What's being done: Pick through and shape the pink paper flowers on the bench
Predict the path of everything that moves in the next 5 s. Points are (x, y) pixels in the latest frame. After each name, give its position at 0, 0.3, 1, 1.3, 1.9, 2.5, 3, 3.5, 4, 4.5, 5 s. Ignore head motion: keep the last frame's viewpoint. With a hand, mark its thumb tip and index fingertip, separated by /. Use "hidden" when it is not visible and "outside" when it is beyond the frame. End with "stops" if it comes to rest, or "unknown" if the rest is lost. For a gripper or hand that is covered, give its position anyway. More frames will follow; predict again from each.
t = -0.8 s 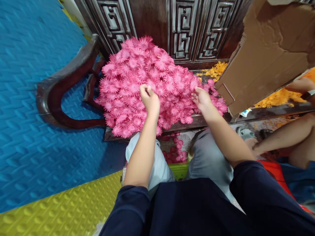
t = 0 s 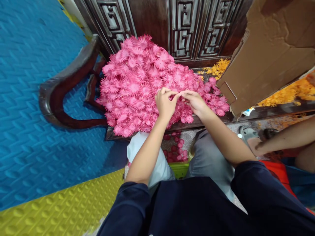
stack of pink paper flowers: (180, 95) (181, 94) (180, 94) (180, 94) (191, 85) (184, 85) (180, 75) (179, 71) (175, 70) (175, 73) (174, 77)
left hand: (180, 94)/(179, 95) (180, 94)/(179, 94) (177, 93)/(178, 91) (175, 95)/(176, 91) (139, 78)/(134, 76) (172, 73)/(173, 72) (180, 76)/(179, 78) (177, 75)/(179, 73) (174, 76)/(175, 77) stops
right hand: (180, 95)/(181, 93) (181, 94)/(181, 93) (181, 91)/(181, 93) (180, 92)/(181, 94) (196, 86)/(196, 88) (187, 84)/(189, 84) (181, 75)/(182, 77) (180, 72)/(179, 74) (177, 75)/(177, 75) stops

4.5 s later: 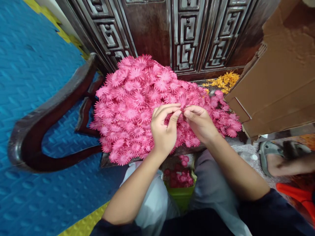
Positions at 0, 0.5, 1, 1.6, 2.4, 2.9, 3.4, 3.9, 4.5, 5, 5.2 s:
stack of pink paper flowers: (183, 106) (182, 109) (194, 98) (182, 113) (182, 115) (181, 118) (184, 115) (188, 112) (186, 109) (184, 114) (188, 111)
left hand: (180, 110)/(182, 111) (179, 108)/(181, 110) (140, 92)/(141, 93) (181, 113)/(180, 110) (176, 115)/(179, 116) (178, 116)/(178, 117) (179, 114)/(178, 116) (175, 112)/(174, 115) (182, 111)/(178, 109) (180, 114)/(181, 117) (174, 113)/(176, 116)
right hand: (185, 112)/(185, 112) (184, 109)/(186, 109) (198, 96)/(199, 99) (183, 113)/(183, 111) (185, 114)/(185, 113) (181, 119)/(181, 115) (185, 113)/(187, 113) (192, 113)/(195, 112) (190, 110)/(193, 110) (185, 115)/(186, 113) (189, 110)/(190, 109)

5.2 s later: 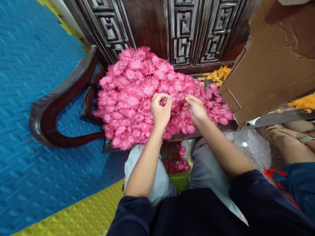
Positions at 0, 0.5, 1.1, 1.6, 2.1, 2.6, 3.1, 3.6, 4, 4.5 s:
stack of pink paper flowers: (182, 98) (180, 94) (179, 97) (178, 99) (189, 94) (179, 99) (176, 102) (178, 103) stops
left hand: (170, 98)/(171, 100) (170, 93)/(168, 92) (179, 98)/(177, 101) (177, 98)/(176, 102) (164, 95)/(165, 100) (170, 97)/(170, 101) (172, 101)/(174, 103) (176, 102)/(177, 105) stops
right hand: (183, 96)/(184, 96) (184, 98)/(185, 97) (179, 99)/(179, 99) (180, 100)/(180, 99) (192, 94)/(193, 98) (184, 100)/(181, 100) (177, 102)/(176, 102) (179, 101)/(178, 104) stops

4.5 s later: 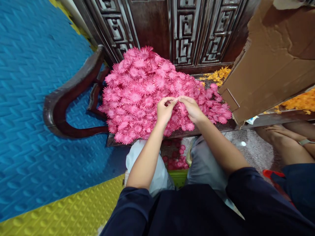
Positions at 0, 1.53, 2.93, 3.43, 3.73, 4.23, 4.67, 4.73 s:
stack of pink paper flowers: (178, 98) hidden (168, 96) (168, 97) (173, 97) (173, 96) (175, 96) (175, 96)
left hand: (177, 100)/(177, 100) (143, 75)/(140, 78) (162, 92)/(161, 93) (160, 93)/(157, 92) (171, 96)/(170, 97) (173, 98)/(172, 99) (144, 83)/(146, 86) (143, 83)/(143, 83)

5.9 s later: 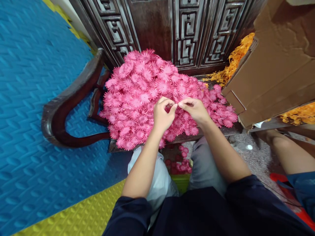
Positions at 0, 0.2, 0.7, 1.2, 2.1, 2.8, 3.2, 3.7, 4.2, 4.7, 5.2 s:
left hand: (176, 104)/(175, 108) (171, 100)/(170, 106) (159, 96)/(156, 96) (178, 103)/(177, 105) (158, 95)/(155, 94) (178, 102)/(178, 103) (181, 102)/(179, 106) (179, 101)/(179, 106) (175, 104)/(176, 107) (174, 106)/(175, 105) (164, 97)/(165, 98)
right hand: (178, 105)/(178, 105) (181, 102)/(181, 105) (181, 100)/(181, 101) (179, 104)/(179, 103) (183, 99)/(183, 99) (181, 103)/(181, 102) (182, 103)/(181, 104) (184, 100)/(182, 103) (182, 102)/(182, 104) (179, 102)/(180, 106) (182, 97)/(184, 104)

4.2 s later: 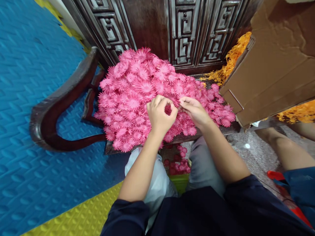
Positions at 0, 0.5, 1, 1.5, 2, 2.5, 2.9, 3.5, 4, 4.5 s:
left hand: (172, 105)/(173, 107) (171, 106)/(172, 106) (161, 98)/(162, 99) (148, 97)/(142, 89) (177, 104)/(176, 105) (174, 105)/(175, 106) (170, 103)/(173, 103) (173, 103)/(175, 105) (154, 97)/(156, 99) (160, 103)/(161, 98)

